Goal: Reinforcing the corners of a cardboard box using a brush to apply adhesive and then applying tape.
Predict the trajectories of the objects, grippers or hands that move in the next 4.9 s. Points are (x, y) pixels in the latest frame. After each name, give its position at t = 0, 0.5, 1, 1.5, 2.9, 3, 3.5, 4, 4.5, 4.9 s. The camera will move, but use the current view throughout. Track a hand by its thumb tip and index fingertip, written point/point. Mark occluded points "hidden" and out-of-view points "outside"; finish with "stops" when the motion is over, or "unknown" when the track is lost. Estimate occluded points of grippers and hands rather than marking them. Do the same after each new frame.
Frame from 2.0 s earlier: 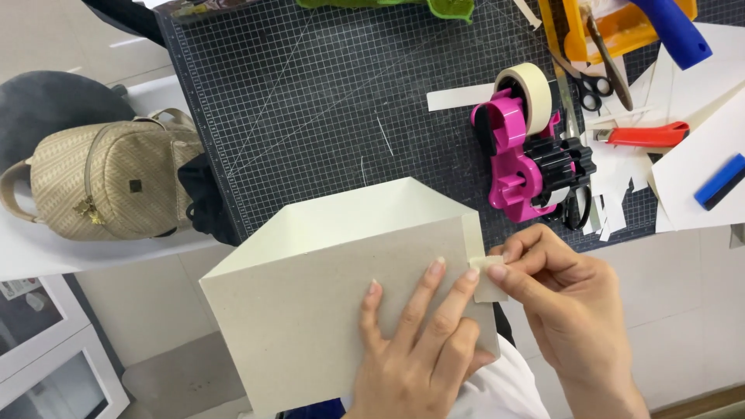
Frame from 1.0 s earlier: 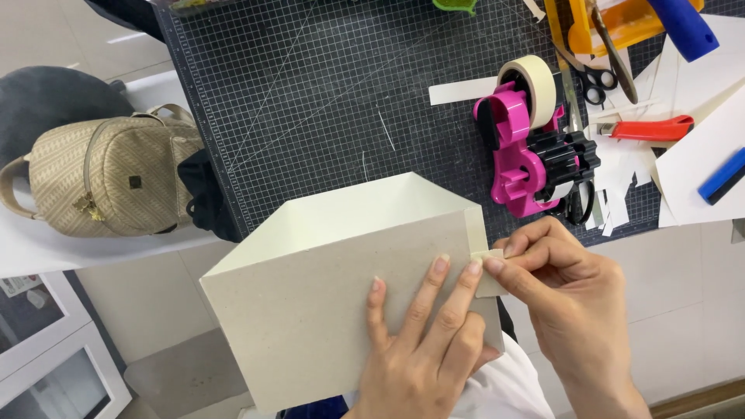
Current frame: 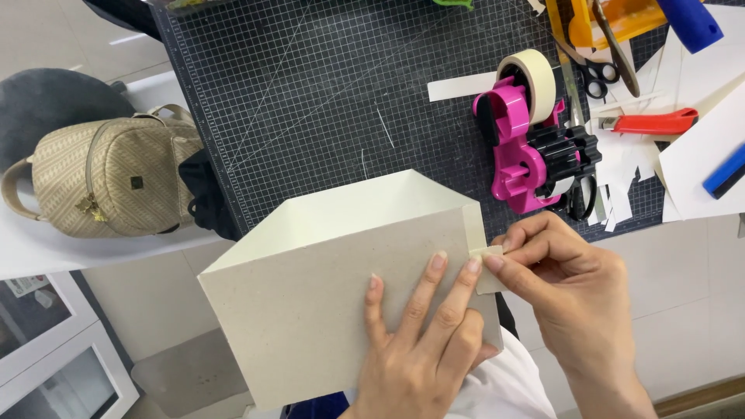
grey cardboard box: (349, 291) (354, 291) (354, 292) (361, 304) (425, 313) (426, 309) (441, 299) (438, 303) (438, 324) (384, 340)
left hand: (506, 342)/(469, 325) (509, 346)/(471, 323) (509, 344)/(474, 309) (510, 355)/(456, 312) (494, 275)/(508, 162) (496, 274)/(508, 160) (506, 274)/(505, 150) (498, 276)/(503, 146) (500, 283)/(500, 147) (524, 391)/(507, 330)
right hand: (491, 259)/(505, 273) (495, 264)/(507, 274) (484, 292)/(494, 230) (491, 236)/(478, 219) (495, 259)/(489, 282) (495, 258)/(487, 277) (486, 235)/(478, 266) (483, 235)/(484, 264) (559, 205)/(561, 202) (575, 186)/(579, 187)

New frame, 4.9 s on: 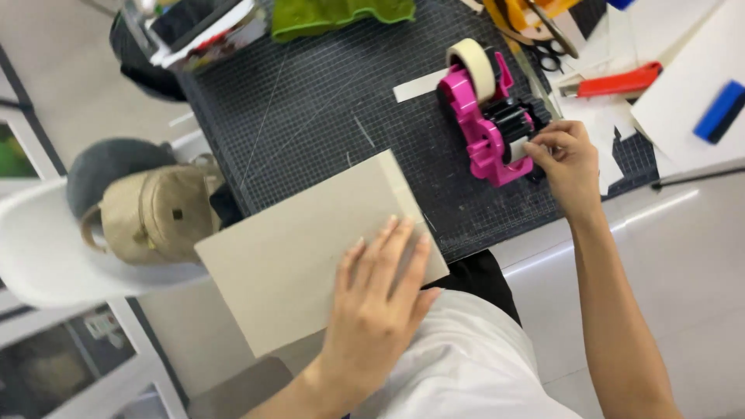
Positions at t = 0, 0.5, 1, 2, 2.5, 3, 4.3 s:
grey cardboard box: (320, 250) (307, 258) (307, 254) (307, 250) (308, 251) (307, 250) (366, 223)
piece of masking tape: (519, 149) (481, 188) (433, 238) (428, 236) (426, 236) (419, 236) (435, 231)
left hand: (440, 283)/(424, 238) (426, 279)/(401, 247) (416, 261)/(407, 242) (421, 268)/(405, 229) (423, 268)/(404, 227) (421, 270)/(404, 229) (400, 180)/(392, 173)
right hand: (526, 144)/(530, 144) (494, 187)/(499, 186) (440, 232)/(450, 234) (436, 230)/(445, 232) (432, 228)/(442, 235) (425, 254)/(418, 194) (442, 232)/(459, 251)

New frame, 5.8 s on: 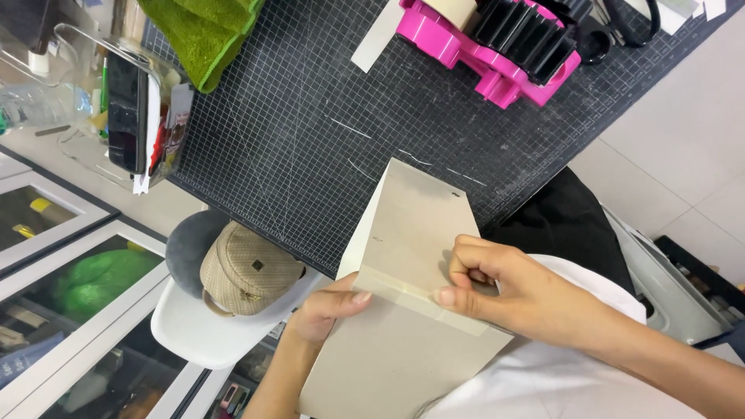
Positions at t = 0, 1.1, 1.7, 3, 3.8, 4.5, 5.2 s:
grey cardboard box: (405, 303) (376, 333) (351, 388) (346, 344) (348, 345) (349, 341) (351, 337)
piece of masking tape: hidden hidden (537, 66) (525, 270) stops
left hand: (371, 300)/(417, 273) (388, 253)/(401, 260) (496, 386)/(487, 367) (487, 352)/(489, 379) (489, 363)/(503, 373) (490, 359)/(507, 362) (492, 349)/(503, 357)
right hand: (439, 293)/(476, 298) (597, 27)/outside outside (511, 319)/(512, 317) (510, 319)/(515, 316) stops

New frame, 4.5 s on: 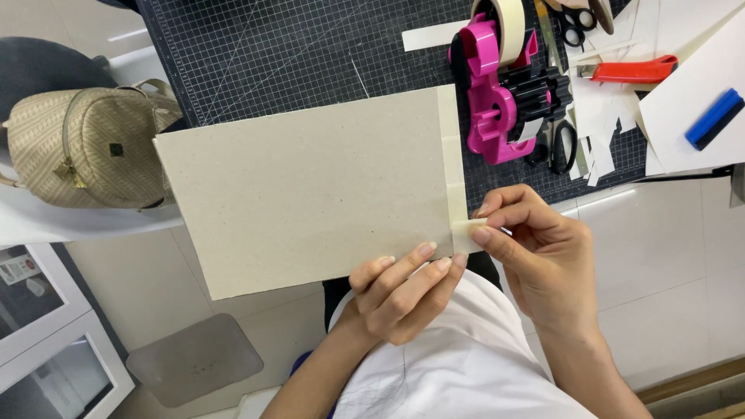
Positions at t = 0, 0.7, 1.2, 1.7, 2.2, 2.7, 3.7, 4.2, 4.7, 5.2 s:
grey cardboard box: (312, 190) (316, 189) (320, 187) (322, 188) (322, 185) (328, 200) (388, 186) (405, 181) (413, 184) (398, 188)
piece of masking tape: (469, 236) (470, 236) (471, 232) (472, 232) (470, 230) (462, 235) (432, 229) (429, 235) (424, 237) hidden
left hand: (451, 256)/(463, 266) (455, 251)/(460, 261) (459, 249)/(461, 261) (456, 251)/(466, 257) (453, 252)/(449, 276) (454, 252)/(438, 292) (457, 248)/(458, 259) (456, 258)/(454, 260) (446, 262)/(452, 259) (460, 263)/(461, 257)
right hand: (476, 234)/(484, 230) (476, 231)/(485, 230) (472, 214)/(486, 220) (469, 210)/(486, 219) (462, 245)/(468, 174) (452, 212)/(465, 182) (490, 211)/(486, 240) (481, 198)/(480, 224) (482, 211)/(475, 224) (491, 219)/(487, 203)

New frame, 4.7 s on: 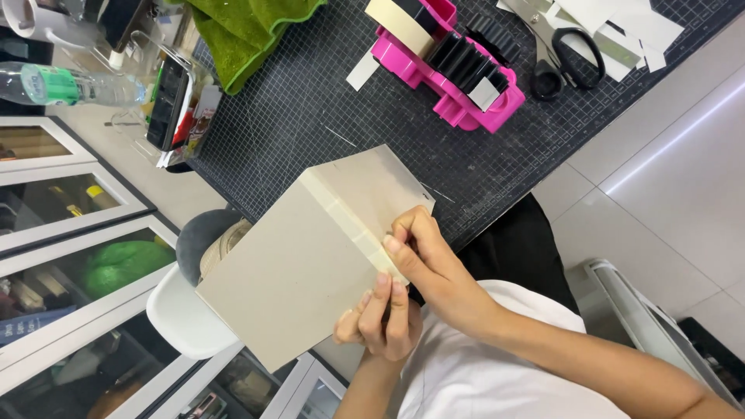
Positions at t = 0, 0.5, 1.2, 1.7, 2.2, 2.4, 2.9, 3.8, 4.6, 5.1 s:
grey cardboard box: (317, 254) (302, 266) (297, 286) (295, 219) (341, 219) (340, 217) (340, 211) (285, 232) stops
wooden-handled glue brush: outside outside outside outside outside outside outside (485, 156) (505, 213) (529, 285)
left hand: (390, 297)/(398, 289) (397, 294)/(398, 288) (197, 299)/(210, 314) (351, 303)/(369, 298) (418, 234)/(407, 226) (411, 221)/(404, 216) (406, 232)/(403, 215) (341, 259)/(357, 216) (334, 269)/(347, 219) (339, 267)/(354, 218)
right hand: (393, 241)/(401, 251) (429, 232)/(431, 213) (576, 5)/outside outside outside outside outside (490, 134)/(502, 122) (516, 186)/(527, 193) (536, 250)/(545, 256)

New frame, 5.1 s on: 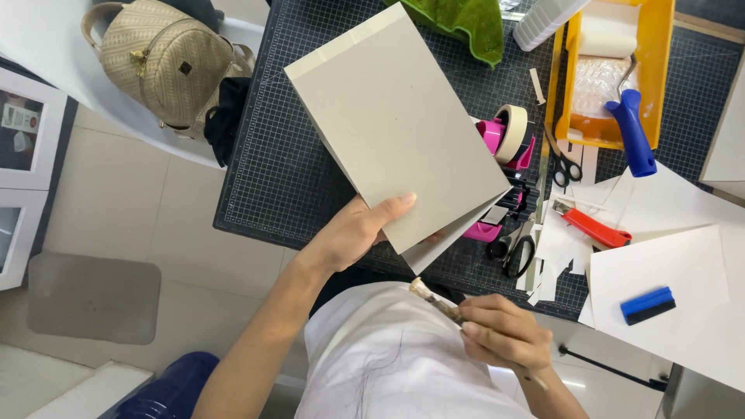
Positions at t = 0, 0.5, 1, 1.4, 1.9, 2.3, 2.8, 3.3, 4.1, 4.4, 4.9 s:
grey cardboard box: (398, 134) (398, 135) (398, 138) (398, 137) (397, 137) (372, 158) (372, 170) (399, 166) (427, 152) stops
wooden-handled glue brush: (477, 329) (481, 318) (514, 301) (473, 331) (564, 245) (569, 247) (487, 234) (486, 233) (492, 204) stops
left hand: (412, 196)/(432, 186) (412, 198)/(435, 190) (412, 199)/(434, 189) (413, 199)/(433, 190) (416, 199)/(436, 191) (411, 208)/(413, 209) (451, 287)/(454, 266) (460, 197)/(483, 167) (464, 191)/(481, 161) (461, 190)/(479, 161) (446, 233)/(479, 168)
right hand: (473, 319)/(478, 326) (474, 314)/(479, 319) (499, 295)/(507, 308) (463, 329)/(467, 330) (546, 237)/(553, 237) (565, 246)/(553, 218) (439, 238)/(482, 198) (463, 222)/(480, 199) (473, 205)/(485, 170) stops

